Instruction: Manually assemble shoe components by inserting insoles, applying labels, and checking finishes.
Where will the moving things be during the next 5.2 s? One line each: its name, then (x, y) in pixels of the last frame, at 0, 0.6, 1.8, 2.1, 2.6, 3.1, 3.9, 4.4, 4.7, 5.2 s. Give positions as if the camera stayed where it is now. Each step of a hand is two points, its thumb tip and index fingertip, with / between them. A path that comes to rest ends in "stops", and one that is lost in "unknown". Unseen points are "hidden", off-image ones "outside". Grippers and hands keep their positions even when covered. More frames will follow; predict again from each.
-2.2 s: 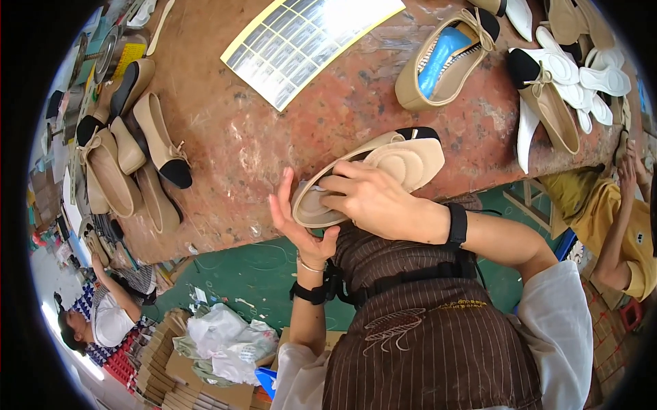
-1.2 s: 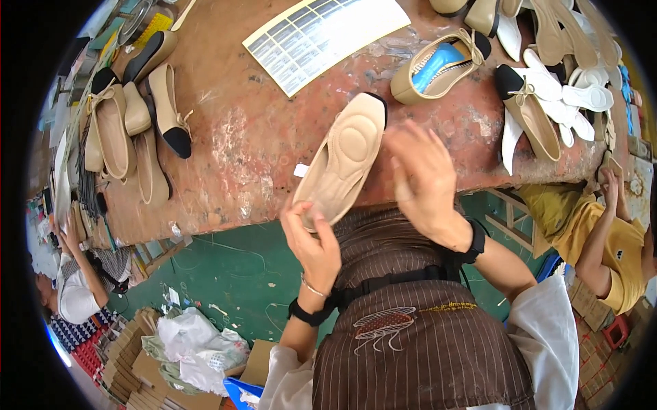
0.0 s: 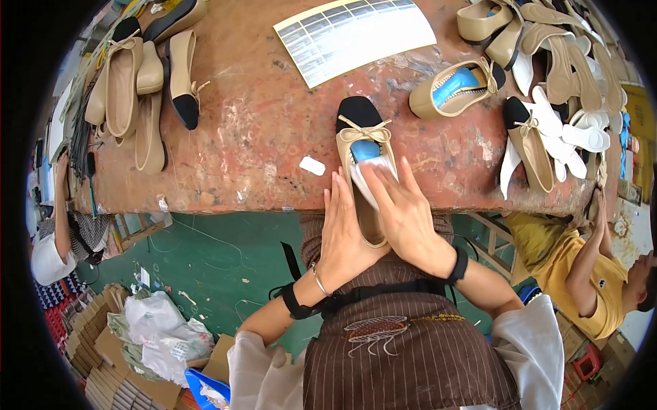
beige flat shoe with black toe: (363, 164) (354, 157) (312, 133) (109, 69) hidden hidden hidden hidden hidden hidden
beige insole with white underside: (370, 187) (358, 167) hidden hidden hidden hidden hidden hidden hidden hidden
beige flat shoe with black toe: (530, 146) (530, 146) (296, 159) (72, 108) (125, 80) stops
beige flat shoe with black toe: (457, 88) (457, 88) (457, 88) (457, 88) (457, 88) (402, 123) (353, 157) (350, 158) (351, 156) (372, 132)
beige insole with white underside: (509, 166) (509, 166) (509, 166) (511, 153) (568, 185) (515, 193) (360, 169) (361, 164) (354, 160) (379, 159)
left hand: (395, 238)/(336, 174) (389, 237)/(330, 172) (303, 174)/(294, 150) (130, 166)/(127, 148) (249, 24)/(239, 5) (358, 169)/(363, 156) (331, 207)/(251, 154) (306, 185)/(301, 157) (307, 178)/(298, 165) (376, 217)/(374, 195)
right hand: (376, 200)/(373, 184) (345, 183)/(348, 145) (462, 203)/(473, 188) (491, 169)/(518, 160) (578, 194)/(570, 150) (542, 164)/(511, 146) (318, 200)/(306, 182) (313, 201)/(299, 186) (348, 187)/(327, 172) (383, 178)/(377, 154)

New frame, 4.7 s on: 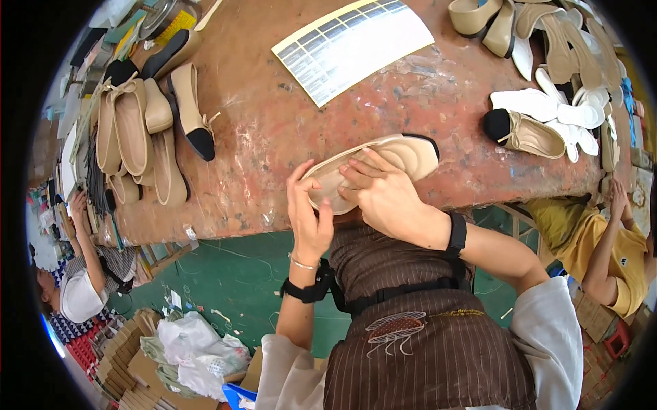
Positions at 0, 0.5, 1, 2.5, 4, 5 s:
beige flat shoe with black toe: (368, 169) (386, 143) (388, 143) (379, 170) stops
beige insole with white underside: (372, 172) (397, 170) (392, 155) (382, 186) stops
sheet of silver stickers: (351, 46) (351, 46) (351, 46) (366, 37) (416, 138) (415, 205)
left hand: (329, 196)/(319, 184) (399, 223)/(394, 202) (403, 221)/(398, 205) (355, 51)/outside (432, 135)/(428, 120) (403, 133)/(399, 137)
right hand: (368, 198)/(347, 186) (401, 187)/(393, 165) (392, 157)/(388, 128) (399, 13)/outside (489, 122)/(499, 112) (469, 125)/(464, 100)

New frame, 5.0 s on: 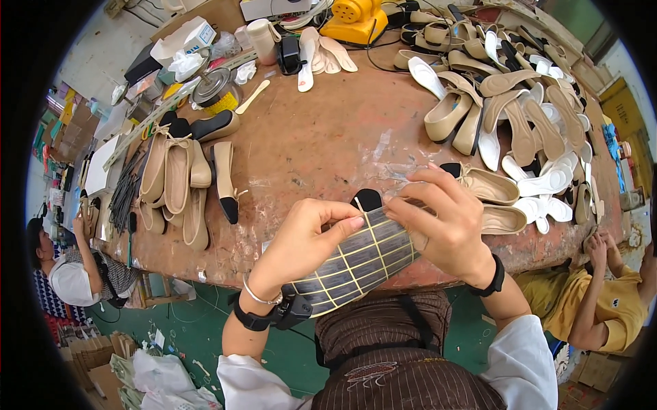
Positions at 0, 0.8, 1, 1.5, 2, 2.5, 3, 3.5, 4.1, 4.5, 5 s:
beige flat shoe with black toe: (366, 205) (366, 205) (366, 205) (366, 205) (366, 205) (366, 205) (369, 240) (369, 266) hidden hidden hidden
beige flat shoe with black toe: (497, 219) (497, 219) (497, 219) (497, 219) (497, 219) (497, 219) (497, 219) (497, 219) (473, 220) (350, 218) (339, 208)
beige flat shoe with black toe: (480, 183) (480, 183) (480, 183) (480, 183) (480, 183) (480, 183) (480, 183) (480, 183) (469, 181) (382, 201) (368, 215)
beige flat shoe with black toe: hidden hidden hidden hidden hidden hidden hidden hidden hidden (490, 185) (474, 194)
sheet of silver stickers: (354, 258) (353, 226) (357, 241) (358, 252) (346, 252) (319, 163) (309, 168) stops
small silver sticker: (376, 216) (405, 173) (388, 148) (378, 167) (376, 165) (524, 161) (407, 195) (413, 152) (497, 176) (381, 218) (499, 163)
small silver sticker: hidden hidden hidden hidden hidden (483, 201) (411, 263) hidden hidden hidden hidden
left hand: (360, 221)/(361, 224) (350, 198)/(355, 206) (354, 203)/(363, 204) (366, 194)/(370, 195) (365, 184)/(369, 191) (364, 186)/(346, 173) (325, 273)/(349, 247) (314, 305)/(350, 276) (250, 195)/(240, 173) (359, 232)/(331, 217) (350, 231)/(336, 227)
right hand: (405, 215)/(396, 199) (407, 203)/(407, 178) (405, 192)/(399, 156) (398, 200)/(389, 172) (395, 200)/(393, 169) (481, 208)/(518, 167) (418, 264)/(425, 203) (412, 231)/(431, 170) (506, 211)/(505, 185) (381, 257)/(393, 227) (503, 193)/(508, 168)

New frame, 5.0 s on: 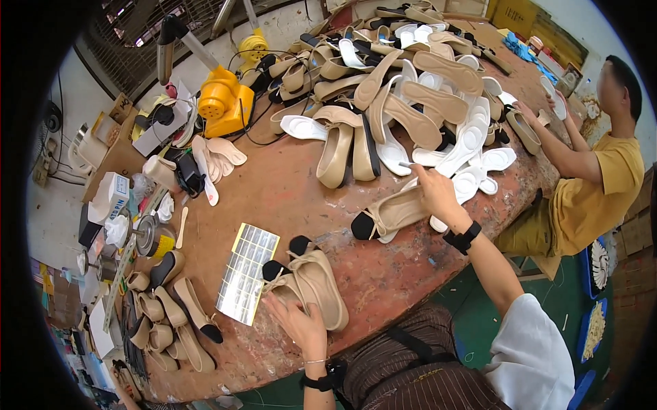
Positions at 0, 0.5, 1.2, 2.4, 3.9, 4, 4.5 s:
beige flat shoe with black toe: (288, 293) (293, 313) (130, 304) hidden hidden hidden hidden
beige flat shoe with black toe: (318, 282) (319, 287) (138, 306) hidden hidden hidden hidden
beige flat shoe with black toe: (395, 212) (347, 275) (141, 305) hidden hidden hidden hidden
small silver sticker: (406, 165) (373, 249) (388, 123) hidden (382, 262) (378, 292) hidden
beige flat shoe with black toe: hidden hidden (285, 104) (291, 88) (316, 330) (304, 312) (330, 324)
left hand: (308, 306)/(296, 308) (346, 303)/(329, 298) (148, 337)/(139, 324) (279, 295)/(263, 277) (294, 353)/(318, 345) (288, 338)/(314, 330) (311, 343)/(337, 348)
right hand: (426, 188)/(416, 165) (374, 288)/(382, 257) (393, 171)/(396, 130) (301, 103)/(299, 83) (378, 277)/(387, 255) (380, 301)/(383, 282) (353, 287)/(359, 252)

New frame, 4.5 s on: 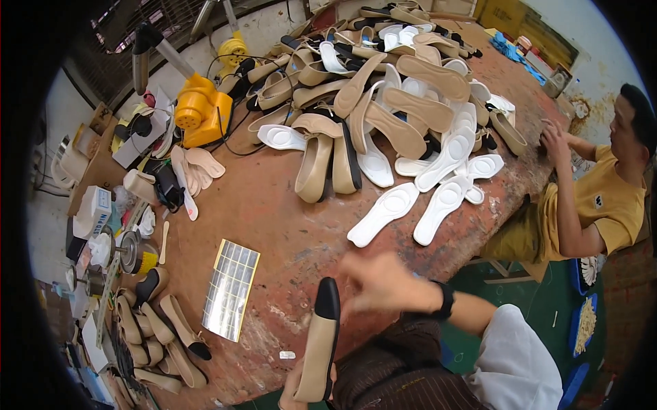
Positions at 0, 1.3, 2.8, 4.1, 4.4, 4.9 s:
beige flat shoe with black toe: (319, 340) (308, 346) (313, 330) (322, 314) stops
beige insole with white underside: hidden (334, 311) (315, 323) (329, 321) (328, 322) (320, 321)
left hand: (301, 360)/(327, 364) (318, 363)/(264, 350) (332, 359)/(303, 345) (362, 357)/(354, 351) (358, 358)/(347, 343) (360, 327)/(330, 316)
right hand: (341, 309)/(347, 274) (328, 325)/(303, 313) (316, 306)/(308, 298) (324, 318)/(315, 300) (319, 313)/(318, 303) (403, 251)/(400, 251)

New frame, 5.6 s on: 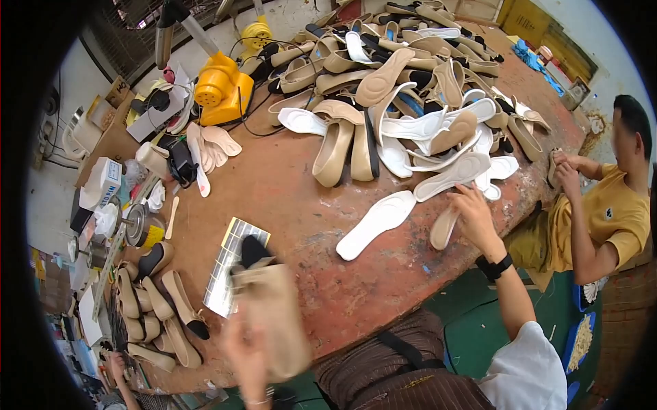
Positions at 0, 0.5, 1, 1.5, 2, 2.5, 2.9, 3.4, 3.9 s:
beige flat shoe with black toe: (333, 153) (333, 153) (333, 153) (329, 191) (302, 328) (302, 330) (299, 330) (300, 331) (312, 305)
beige insole with white underside: (452, 217) (516, 183) (465, 200) (458, 252) (345, 304) (319, 323) (322, 323) (314, 319) (337, 323)
left hand: (255, 324)/(234, 300) (134, 321)/(125, 310) (266, 238)/(249, 208) (335, 222)/(323, 219) (310, 356)/(281, 342) (324, 364)/(259, 348) (313, 363)/(275, 339) (300, 352)/(289, 341) (361, 349)/(354, 347)
right hand: (462, 214)/(453, 202) (524, 184)/(519, 181) (443, 225)/(449, 209) (465, 248)/(456, 223) (334, 333)/(322, 328) (310, 352)/(299, 349) (310, 359)/(297, 355) (326, 342)/(314, 336) (345, 332)/(328, 321)

